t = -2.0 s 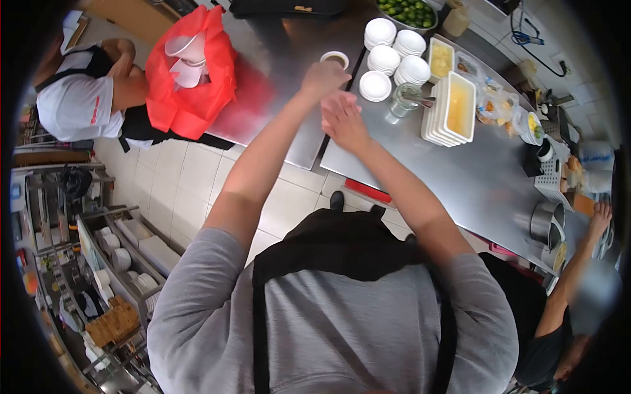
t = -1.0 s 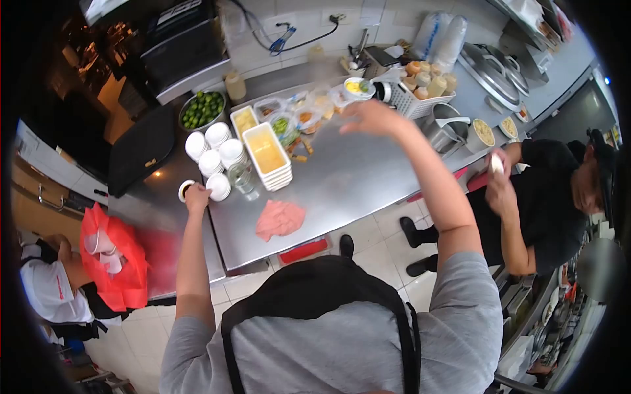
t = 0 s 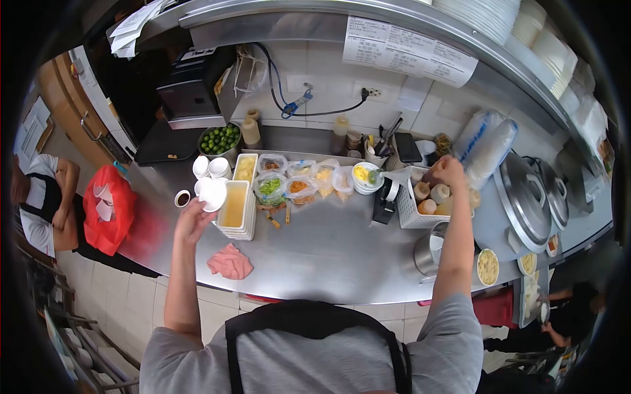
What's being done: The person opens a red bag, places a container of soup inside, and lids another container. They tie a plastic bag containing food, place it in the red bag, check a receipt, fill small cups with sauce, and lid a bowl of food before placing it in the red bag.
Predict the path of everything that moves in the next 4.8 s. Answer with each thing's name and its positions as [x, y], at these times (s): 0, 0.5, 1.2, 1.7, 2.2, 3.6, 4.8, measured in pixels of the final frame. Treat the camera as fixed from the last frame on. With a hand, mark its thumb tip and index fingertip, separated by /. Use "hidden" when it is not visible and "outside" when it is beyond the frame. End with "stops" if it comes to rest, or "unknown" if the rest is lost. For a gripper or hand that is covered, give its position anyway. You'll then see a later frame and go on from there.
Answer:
small white sauce cup: [212, 194] [287, 193] [301, 201] [312, 198] [205, 175] [179, 218] [179, 218]
small white sauce cup: hidden hidden hidden hidden hidden [192, 178] [282, 180]
red sauce squeeze bottle: [437, 174] [397, 165] [350, 196] [371, 195] [432, 146] [388, 148] [342, 171]
left hand: [203, 200]/[207, 194] [273, 193]/[280, 188] [286, 195]/[292, 194] [297, 192]/[304, 189] [193, 181]/[197, 176] [184, 178]/[182, 177] [265, 174]/[273, 173]
right hand: [437, 170]/[443, 159] [389, 175]/[411, 146] [356, 190]/[332, 178] [369, 194]/[350, 177] [423, 151]/[440, 133] [381, 139]/[398, 120] [331, 179]/[316, 155]

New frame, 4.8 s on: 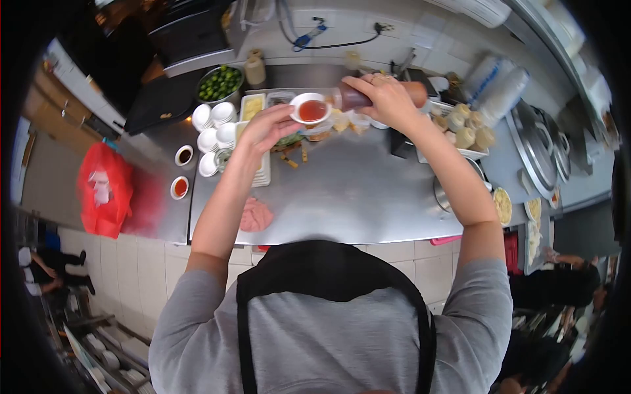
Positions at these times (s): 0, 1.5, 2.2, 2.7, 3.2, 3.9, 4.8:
small white sauce cup: [311, 109] [180, 196] stops
red sauce squeeze bottle: [380, 96] [450, 107] stops
white paper bowl of fried rice: [502, 208] [502, 208] [500, 208] [515, 219] [340, 189] [329, 181] [329, 181]
left hand: [290, 103]/[297, 104] [181, 202]/[179, 193] [174, 113]/[168, 106] [417, 182]/[412, 164] [296, 159]/[325, 158] [341, 159]/[347, 151] unknown
right hand: [365, 106]/[350, 79] [500, 138]/[514, 138] [502, 220]/[500, 220] [521, 243]/[520, 243] [360, 194]/[358, 195] unknown

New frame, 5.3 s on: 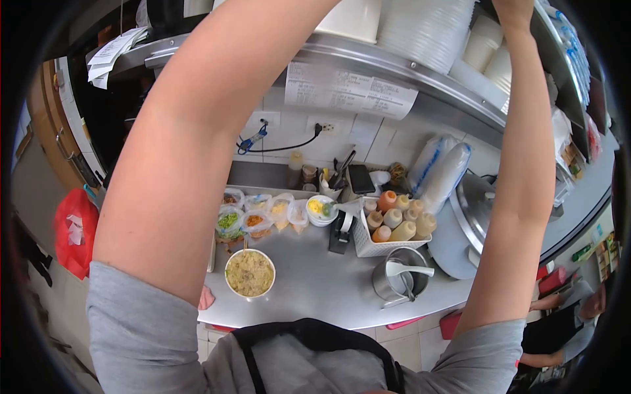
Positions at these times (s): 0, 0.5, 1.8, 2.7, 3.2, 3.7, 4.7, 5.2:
pink cleaning cloth: [205, 297] [205, 297] [205, 297] [205, 297] [205, 297] [205, 297] [205, 297] [193, 292]
clear round plastic lid: hidden [328, 200] [331, 264] [259, 268] [254, 270] [256, 276] [257, 274] [262, 263]

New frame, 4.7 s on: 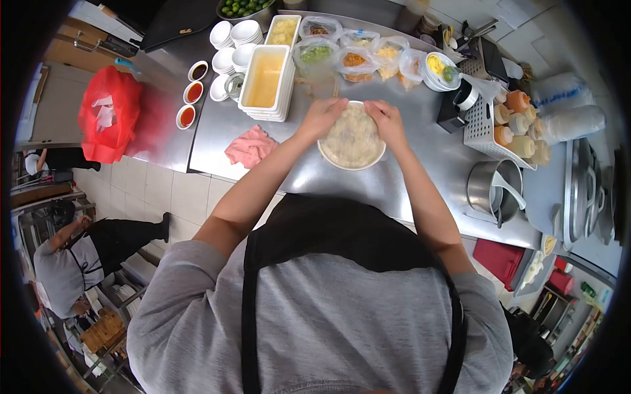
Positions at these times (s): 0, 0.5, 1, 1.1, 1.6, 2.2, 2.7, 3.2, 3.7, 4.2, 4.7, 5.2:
pink cleaning cloth: [250, 148] [254, 149] [291, 152] [295, 152] [413, 234] [340, 194] [365, 166] [262, 210] [428, 194] stops
white paper bowl of fried rice: [352, 136] [352, 136] [352, 136] [352, 136] [352, 136] [391, 130] [389, 123] stops
clear round plastic lid: [352, 135] [363, 121] [363, 121] [363, 121] [363, 121] [390, 124] stops
strip of clear tape: hidden hidden hidden hidden hidden hidden hidden hidden hidden [469, 152] [436, 173] hidden
left hand: [346, 98]/[349, 104] [255, 160]/[254, 151] [275, 149]/[278, 137] [289, 152]/[294, 144] [331, 107]/[331, 96] [371, 127]/[377, 101] [292, 162]/[299, 148] [250, 175]/[255, 163] [444, 166]/[445, 161] [459, 113]/[459, 121] [464, 101]/[460, 97] [374, 93]/[379, 99]
right hand: [366, 103]/[365, 106] [408, 117]/[407, 125] [298, 148]/[296, 138] [304, 153]/[300, 142] [419, 239]/[418, 227] [356, 193]/[353, 183] [356, 186]/[356, 165] [261, 211]/[259, 210] [468, 137]/[468, 132] [465, 173]/[467, 159] [425, 206]/[423, 206] [392, 150]/[396, 144]

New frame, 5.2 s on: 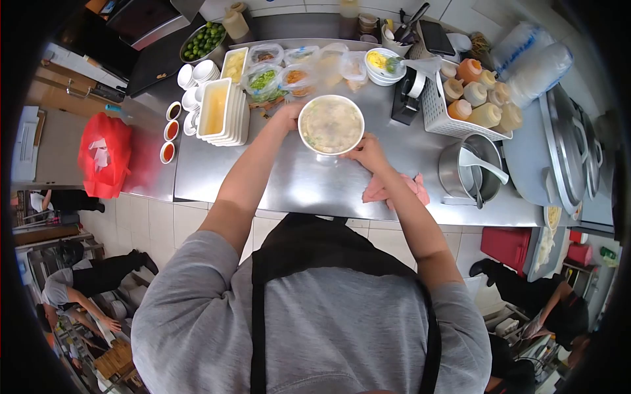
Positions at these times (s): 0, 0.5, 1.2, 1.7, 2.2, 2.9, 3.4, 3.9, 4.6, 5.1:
white paper bowl of fried rice: [331, 126] [331, 125] [320, 140] [112, 138] [63, 167] [79, 171] [75, 170] hidden hidden hidden
clear round plastic lid: [331, 125] [331, 125] [328, 136] [107, 131] [63, 162] [78, 171] [75, 170] hidden hidden hidden
red takeout bag: [104, 155] [104, 155] [104, 155] [108, 154] [102, 172] [97, 163] [100, 160] stops
white paper receipt: [101, 158] [101, 158] [101, 158] [101, 158] [111, 151] [95, 143] [102, 154] [114, 160] stops
left hand: [318, 102]/[324, 106] [300, 111]/[304, 110] [127, 178]/[129, 175] [98, 152]/[100, 151] [117, 160]/[113, 153] [63, 187]/[60, 183] [86, 174]/[84, 169] [105, 174]/[108, 172] stops
right hand: [343, 151]/[347, 145] [367, 117]/[364, 114] [355, 172]/[370, 133] [128, 141]/[138, 106] [82, 153]/[78, 145] [92, 163]/[91, 159] [104, 143]/[101, 137] [109, 158]/[113, 158] stops

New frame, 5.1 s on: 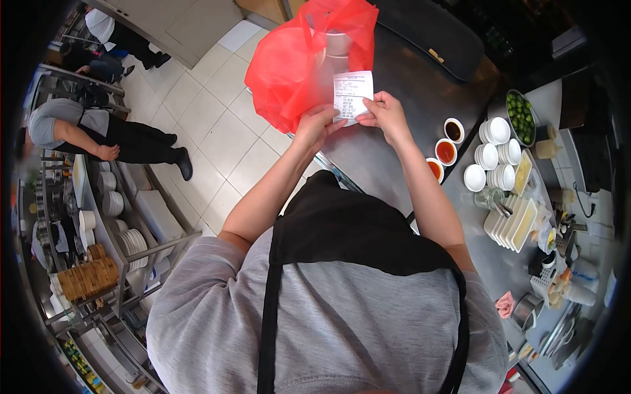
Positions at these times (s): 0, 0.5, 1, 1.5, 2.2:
right hand: [364, 95]/[366, 99] [365, 95]/[366, 98] [365, 95]/[366, 99] [364, 94]/[366, 98] [375, 102]/[377, 101]

